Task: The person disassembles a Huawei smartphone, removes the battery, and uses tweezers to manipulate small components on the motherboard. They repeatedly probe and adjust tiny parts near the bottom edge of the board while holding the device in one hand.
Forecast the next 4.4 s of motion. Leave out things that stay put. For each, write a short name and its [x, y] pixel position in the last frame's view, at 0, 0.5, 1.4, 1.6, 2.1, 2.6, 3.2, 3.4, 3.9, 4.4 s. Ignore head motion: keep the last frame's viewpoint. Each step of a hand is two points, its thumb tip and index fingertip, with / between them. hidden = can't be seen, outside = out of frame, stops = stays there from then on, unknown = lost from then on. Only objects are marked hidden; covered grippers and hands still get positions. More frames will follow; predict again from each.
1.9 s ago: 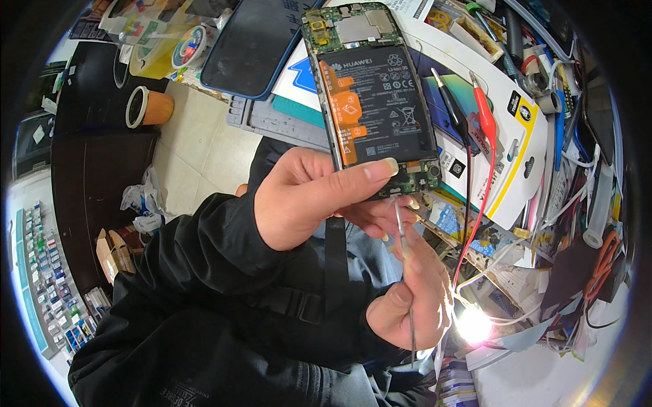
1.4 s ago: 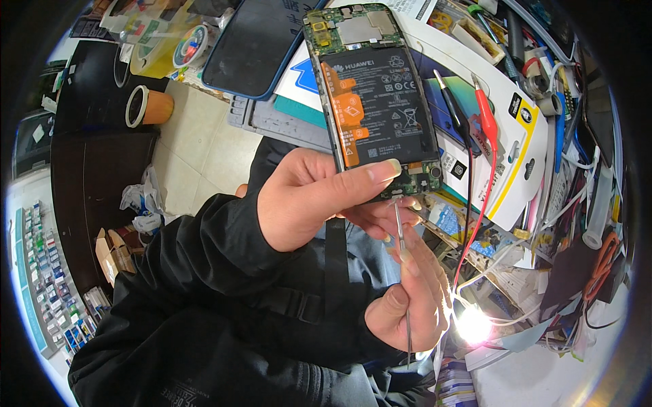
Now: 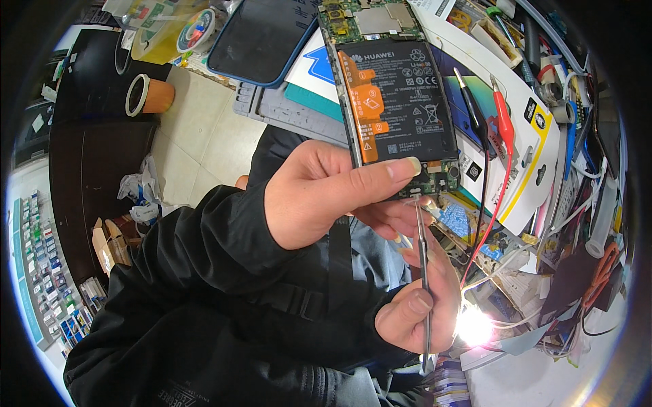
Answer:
metal tweezers: [425, 277] [418, 277] [419, 277] [419, 276] [417, 276] [416, 276] [426, 277] [423, 277] [424, 290] [417, 299]
right hand: [416, 297]/[434, 246] [405, 282]/[422, 250] [407, 283]/[424, 249] [407, 281]/[424, 248] [402, 278]/[421, 245] [399, 279]/[422, 248] [401, 275]/[424, 244] [404, 277]/[426, 246] [412, 309]/[430, 278] [405, 300]/[414, 282]

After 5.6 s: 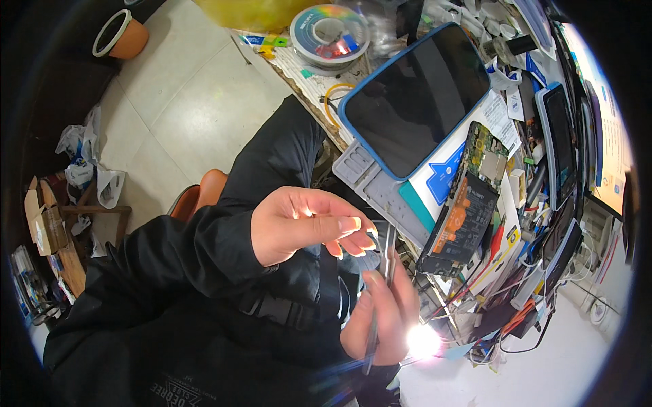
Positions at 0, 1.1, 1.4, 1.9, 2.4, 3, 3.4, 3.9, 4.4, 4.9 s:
metal tweezers: [381, 293] [418, 294] [421, 301] [425, 320] [477, 159] [472, 28] [480, 37] [532, 7] hidden hidden
clear bag of cotton swabs: [382, 25] [382, 25] [382, 25] [382, 25] [382, 25] [433, 38] [437, 33] outside hidden hidden
left hand: [350, 221]/[367, 226] [359, 240]/[393, 246] [371, 257]/[392, 253] [348, 211]/[346, 215] [274, 101]/[289, 51] [245, 135]/[258, 99] [251, 97]/[268, 46] unknown
right hand: [366, 290]/[380, 265] [446, 328]/[418, 290] [449, 323]/[413, 293] [432, 344]/[433, 303] [608, 121]/[570, 104] [455, 36]/[464, 45] [462, 40]/[474, 54] outside/[523, 3] unknown

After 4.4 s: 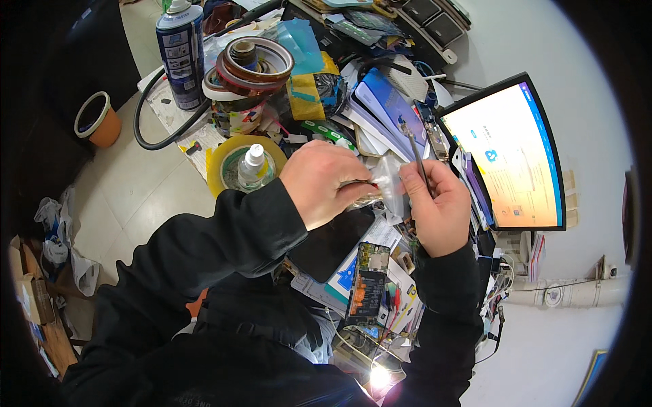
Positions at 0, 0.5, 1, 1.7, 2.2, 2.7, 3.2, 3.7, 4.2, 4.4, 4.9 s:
metal tweezers: [420, 165] [406, 192] [391, 191] [391, 174] [393, 180] [393, 179] [392, 178] [442, 187] [430, 290] [436, 339] [356, 345]
clear bag of cotton swabs: [381, 188] [379, 189] [376, 189] [374, 183] [381, 174] [380, 169] [380, 170] [380, 164] [342, 184] stops
small white cotton wad: hidden hidden hidden hidden hidden [386, 181] [387, 182] [413, 187] [381, 222] [363, 241] [306, 296]
left hand: [370, 194]/[366, 178] [355, 191]/[362, 182] [355, 196]/[363, 186] [375, 190]/[379, 168] [376, 183]/[375, 178] [377, 188]/[376, 181] [379, 190]/[377, 182] [387, 170]/[377, 152] [383, 274]/[401, 270] [325, 303]/[325, 297] [281, 269]/[299, 287]
right hand: [403, 173]/[404, 172] [398, 196]/[394, 179] [399, 199]/[396, 186] [393, 179]/[395, 170] [395, 183]/[394, 174] [395, 188]/[396, 181] [394, 189]/[399, 184] [419, 192]/[417, 191] [410, 291]/[395, 274] [460, 325]/[422, 315] [357, 383]/[369, 346]

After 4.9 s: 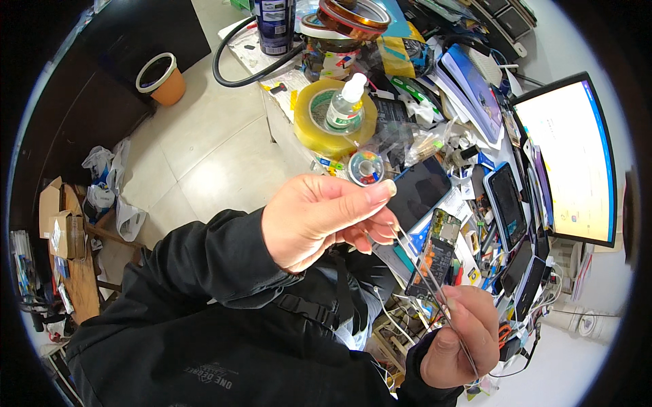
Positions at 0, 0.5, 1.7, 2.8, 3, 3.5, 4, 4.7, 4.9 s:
metal tweezers: [438, 295] [428, 271] [500, 21] [402, 11] [433, 25] [438, 39] outside [433, 22] [432, 26]
brown bottle with tape rolls on its neck: [338, 43] [338, 43] [338, 43] [349, 44] [362, 50] [356, 54] [336, 26] stops
small white bottle stopper: hidden hidden hidden [315, 68] [304, 53] [287, 39] [272, 27] outside outside
small white cotton wad: [395, 228] [376, 199] [416, 6] hidden hidden hidden hidden hidden hidden
left hand: [377, 188]/[386, 221] [364, 173]/[385, 208] [358, 11]/[353, 8] [306, 55]/[310, 67] [296, 42]/[298, 53] [278, 24]/[282, 41] [268, 20]/[261, 26] outside outside
right hand: [433, 341]/[449, 301] [430, 317]/[440, 284] [494, 5]/[511, 7] [385, 8]/[388, 11] [410, 18]/[413, 23] [416, 26]/[419, 35] outside [447, 14]/[434, 16] [443, 18]/[433, 21]

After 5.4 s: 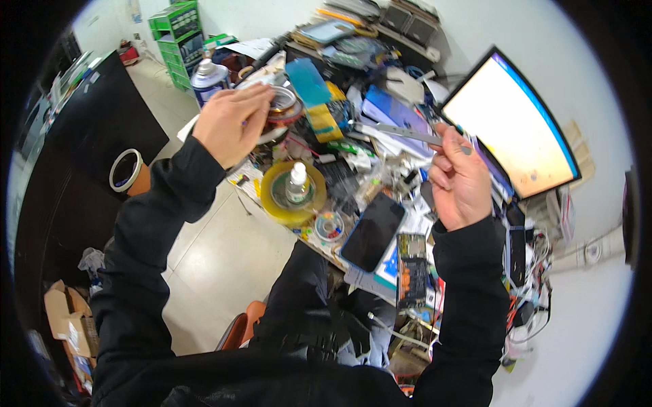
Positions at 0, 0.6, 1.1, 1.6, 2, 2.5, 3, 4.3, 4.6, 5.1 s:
opened Huawei smartphone: [412, 271] [412, 271] [412, 271] [406, 279] [393, 282] [415, 322] [361, 364] [362, 368] stops
metal tweezers: [413, 135] [382, 359] [395, 371] [404, 385] [404, 390] [406, 395] [384, 392] [369, 402] stops
small white cotton wad: [351, 122] [359, 325] [387, 337] [402, 358] [403, 363] [404, 372] [368, 375] [350, 383] stops
left hand: [262, 108]/[269, 97] [398, 367]/[407, 368] [393, 383]/[411, 358] [384, 284]/[426, 280] [376, 274]/[417, 284] [395, 327]/[439, 324] [345, 373]/[360, 380] [351, 376]/[360, 383] [349, 376]/[358, 382] [345, 375]/[354, 382]
right hand: [454, 129]/[439, 125] [405, 383]/[401, 376] [403, 385]/[397, 371] [408, 399]/[403, 389] [409, 404]/[407, 394] outside/[408, 401] [400, 402]/[385, 400] outside outside/[378, 405] outside/[378, 398]

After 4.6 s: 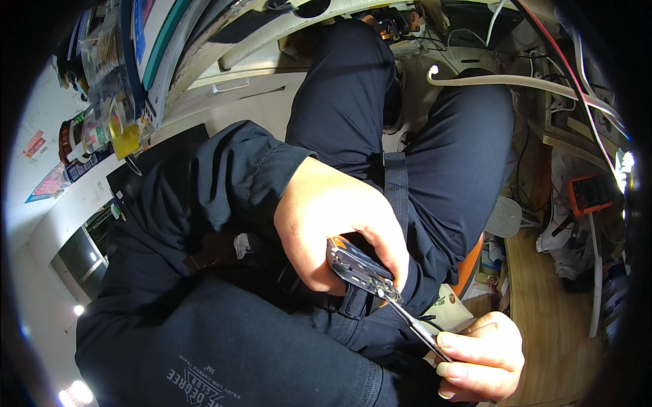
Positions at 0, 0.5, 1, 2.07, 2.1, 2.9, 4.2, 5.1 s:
opened Huawei smartphone: [362, 269] [359, 268] [357, 271] [348, 260] [346, 259] [343, 251] [346, 247] [353, 256]
metal tweezers: [433, 344] [433, 343] [423, 342] [445, 333] [448, 333] [461, 322] [426, 319] [442, 313]
small white cotton wad: [381, 293] [380, 288] hidden [400, 278] [403, 276] hidden hidden hidden
left hand: [338, 294]/[387, 300] [333, 291]/[383, 296] [326, 294]/[388, 291] [338, 285]/[415, 289] [336, 286]/[413, 289] [339, 285]/[422, 283] [338, 281]/[406, 279] [342, 284]/[393, 275]
right hand: [432, 370]/[441, 365] [429, 367]/[434, 353] [412, 351]/[410, 343] [439, 344]/[441, 328] [445, 341]/[448, 325] [439, 325]/[444, 319] [392, 323]/[405, 322] [404, 306]/[404, 274]

